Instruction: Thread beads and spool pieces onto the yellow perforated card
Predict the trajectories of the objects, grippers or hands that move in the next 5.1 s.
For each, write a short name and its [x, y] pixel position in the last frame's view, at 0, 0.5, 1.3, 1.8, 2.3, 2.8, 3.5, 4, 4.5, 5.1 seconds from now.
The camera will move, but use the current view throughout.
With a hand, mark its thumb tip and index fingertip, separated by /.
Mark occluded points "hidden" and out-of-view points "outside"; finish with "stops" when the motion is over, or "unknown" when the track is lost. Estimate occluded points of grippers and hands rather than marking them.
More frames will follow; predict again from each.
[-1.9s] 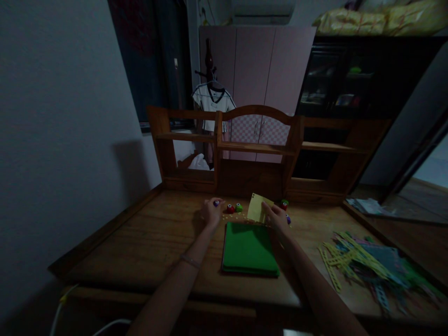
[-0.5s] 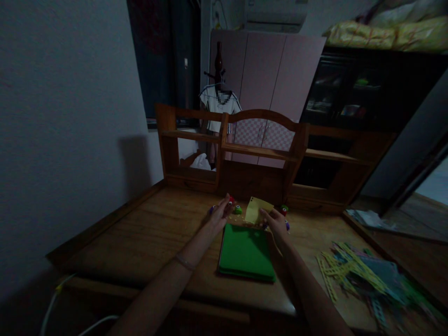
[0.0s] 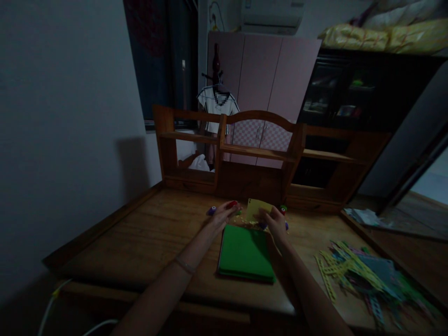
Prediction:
small red craft punch: [232, 204] [240, 207] [241, 207] [243, 208] [242, 208] stops
left hand: [239, 208]/[237, 204] [247, 216]/[245, 207] [248, 216]/[246, 204] [248, 215]/[246, 206] [248, 216]/[245, 206] [248, 214]/[244, 207] stops
right hand: [263, 211]/[262, 209] [261, 213]/[259, 211] [261, 212]/[260, 212] [260, 212]/[257, 211] [255, 213]/[255, 213] [255, 213]/[252, 213] [255, 214]/[253, 213] [256, 214]/[253, 214] [255, 214]/[252, 214] [251, 216]/[249, 213]

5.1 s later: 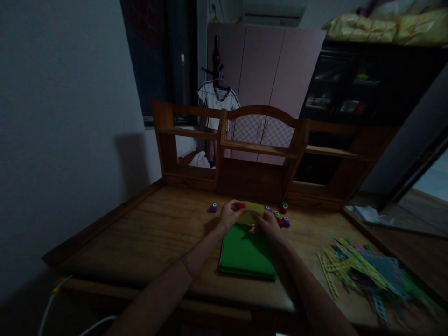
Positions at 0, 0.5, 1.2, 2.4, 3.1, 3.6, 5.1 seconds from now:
left hand: [248, 209]/[243, 205] [247, 208]/[242, 205] [243, 202]/[241, 199] [239, 198]/[242, 200] [236, 196]/[240, 199] stops
right hand: [253, 214]/[250, 210] [255, 212]/[253, 210] [261, 208]/[258, 208] stops

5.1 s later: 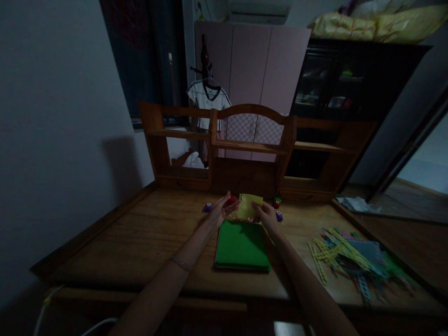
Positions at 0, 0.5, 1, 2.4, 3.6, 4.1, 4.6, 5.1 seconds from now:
left hand: [229, 195]/[232, 197] [231, 198]/[231, 196] [240, 208]/[238, 200] stops

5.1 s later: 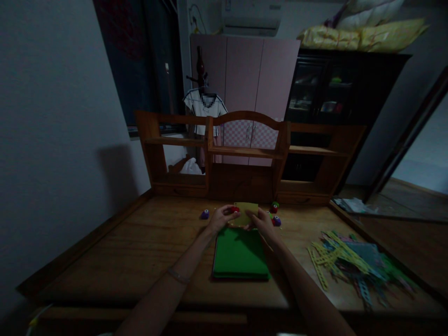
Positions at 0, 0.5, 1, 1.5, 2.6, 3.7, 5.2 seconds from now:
small red craft punch: [234, 210] [232, 211] [232, 209] [225, 205] [216, 205] stops
left hand: [239, 215]/[237, 208] [240, 214]/[237, 209] [239, 213]/[236, 207] [231, 207]/[230, 201] [211, 199]/[222, 205] [209, 197]/[222, 205] [223, 203]/[219, 200]

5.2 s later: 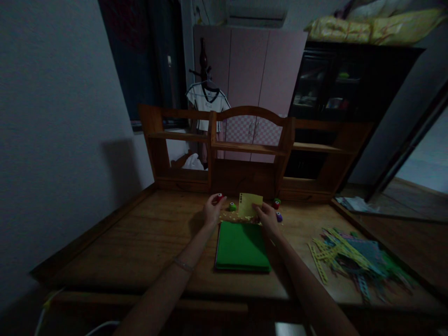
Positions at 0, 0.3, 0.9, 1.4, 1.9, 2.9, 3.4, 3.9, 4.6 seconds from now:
small red craft punch: [219, 198] [220, 200] [221, 203] [223, 206] stops
left hand: [225, 198]/[221, 195] [228, 202]/[224, 196] [229, 207]/[226, 201] [230, 210]/[228, 206] [228, 211]/[229, 205] [222, 205]/[224, 202] [226, 206]/[225, 205] [223, 204]/[225, 203] [222, 204]/[226, 203]

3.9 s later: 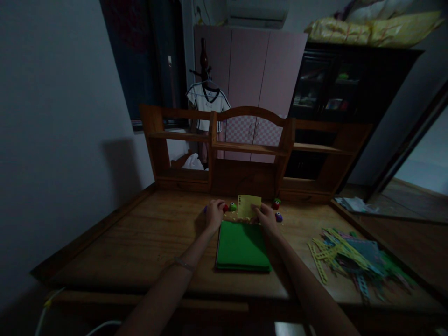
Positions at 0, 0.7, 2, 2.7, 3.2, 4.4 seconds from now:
yellow perforated card: [249, 206] [249, 207] [258, 201] [256, 202] stops
small green craft punch: [232, 207] [232, 207] [232, 206] [234, 206] [235, 208] [234, 198]
left hand: [224, 204]/[225, 203] [222, 204]/[226, 203] [234, 211]/[236, 207] [234, 213]/[239, 214] [237, 213]/[240, 216] [235, 201]/[236, 194]
right hand: [255, 206]/[252, 207] [255, 207]/[252, 207] [264, 203]/[262, 205] [263, 204]/[260, 207] stops

